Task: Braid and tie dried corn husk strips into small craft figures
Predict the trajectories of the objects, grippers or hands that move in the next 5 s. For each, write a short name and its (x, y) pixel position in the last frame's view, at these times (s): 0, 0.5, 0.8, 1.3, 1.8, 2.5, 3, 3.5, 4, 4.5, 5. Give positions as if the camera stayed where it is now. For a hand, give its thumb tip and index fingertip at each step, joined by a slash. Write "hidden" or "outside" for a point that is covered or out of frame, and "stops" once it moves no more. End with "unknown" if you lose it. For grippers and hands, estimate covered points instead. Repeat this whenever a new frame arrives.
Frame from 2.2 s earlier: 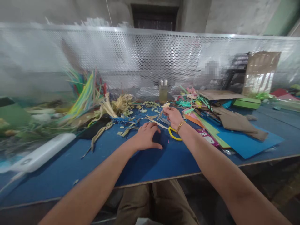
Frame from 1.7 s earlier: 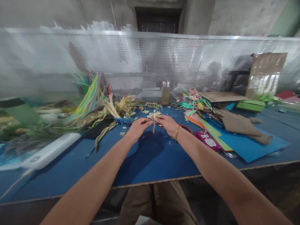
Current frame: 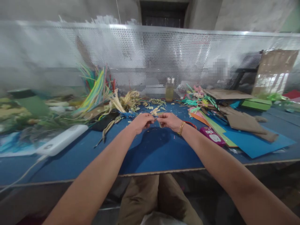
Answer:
left hand: (156, 120)/(154, 121) (161, 122)/(155, 122) (160, 122)/(154, 123) (159, 122)/(155, 123) (159, 122)/(155, 123) (188, 187)/(188, 155) (168, 172)/(173, 147) (163, 179)/(172, 155) (153, 114)/(151, 113) (154, 120)/(154, 118) (156, 120)/(155, 120)

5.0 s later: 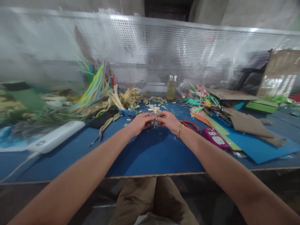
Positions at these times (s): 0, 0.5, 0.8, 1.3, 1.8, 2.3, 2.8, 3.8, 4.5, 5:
left hand: (156, 118)/(155, 119) (155, 118)/(152, 120) (156, 118)/(153, 121) (173, 147)/(174, 130) (173, 163)/(177, 149) (157, 117)/(156, 119) (155, 119)/(153, 121) (156, 119)/(153, 121) (157, 117)/(154, 120) (156, 117)/(153, 120)

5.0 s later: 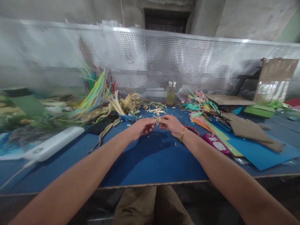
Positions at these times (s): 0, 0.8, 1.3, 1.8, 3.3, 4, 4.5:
small corn husk doll: (157, 117) (154, 121) (148, 111) (141, 103) (152, 112) (154, 118) (154, 120)
left hand: (157, 123)/(154, 126) (158, 123)/(153, 126) (151, 109)/(150, 112) (141, 103)/(141, 102) (156, 115)/(153, 117) (156, 121)/(152, 123) (156, 124)/(152, 127)
right hand: (158, 121)/(160, 121) (155, 125)/(157, 125) (156, 122)/(155, 124) (127, 189)/(126, 163) (153, 115)/(155, 115) (155, 123)/(158, 124) (155, 125)/(156, 126)

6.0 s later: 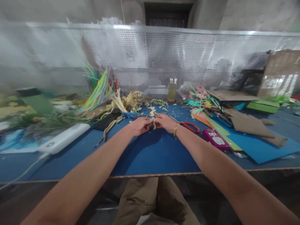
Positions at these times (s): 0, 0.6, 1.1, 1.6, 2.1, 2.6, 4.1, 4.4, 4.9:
small corn husk doll: (153, 117) (153, 116) (154, 113) (152, 115) (151, 115) (151, 115) (155, 114) (163, 109) (155, 115)
left hand: (155, 121)/(153, 122) (153, 123)/(150, 120) (152, 113)/(152, 117) (155, 118)/(150, 122) (154, 118)/(152, 121) (154, 119)/(150, 122) (159, 122)/(155, 125) (160, 126)/(156, 130) (156, 119)/(152, 122)
right hand: (153, 122)/(155, 122) (154, 122)/(156, 122) (155, 118)/(157, 119) (152, 120)/(155, 120) (152, 119)/(154, 121) (152, 119)/(155, 121) (154, 113)/(156, 116) (162, 108)/(163, 111) (154, 118)/(156, 116)

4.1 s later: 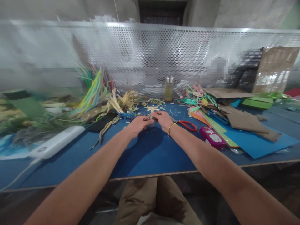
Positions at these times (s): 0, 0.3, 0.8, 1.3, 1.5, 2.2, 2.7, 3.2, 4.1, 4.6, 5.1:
small corn husk doll: (152, 113) (160, 108) (152, 114) (152, 116) (151, 117) (152, 117) (151, 115) (157, 111) (149, 117) stops
left hand: (156, 121)/(152, 124) (157, 126)/(154, 130) (153, 119)/(149, 122) (153, 119)/(148, 122) (153, 120)/(148, 123) (153, 118)/(151, 121) (154, 122)/(150, 124) (152, 124)/(148, 127) (151, 120)/(148, 120) stops
right hand: (151, 112)/(153, 116) (158, 107)/(160, 110) (150, 118)/(153, 116) (151, 120)/(153, 115) (151, 120)/(153, 115) (151, 122)/(152, 114) (154, 118)/(155, 113) (157, 115)/(159, 110) (150, 122)/(152, 115) stops

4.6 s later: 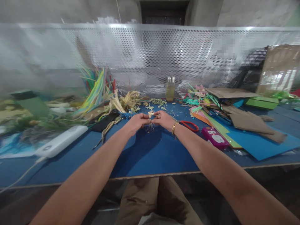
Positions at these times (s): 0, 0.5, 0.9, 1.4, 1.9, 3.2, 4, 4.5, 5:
small corn husk doll: (150, 117) (151, 118) (150, 117) (150, 118) (150, 118) (156, 113) (150, 114) stops
right hand: (152, 122)/(154, 115) (151, 122)/(154, 116) (152, 121)/(154, 116) (151, 123)/(153, 116) (151, 123)/(154, 117) (155, 110)/(159, 114) (151, 118)/(153, 119) stops

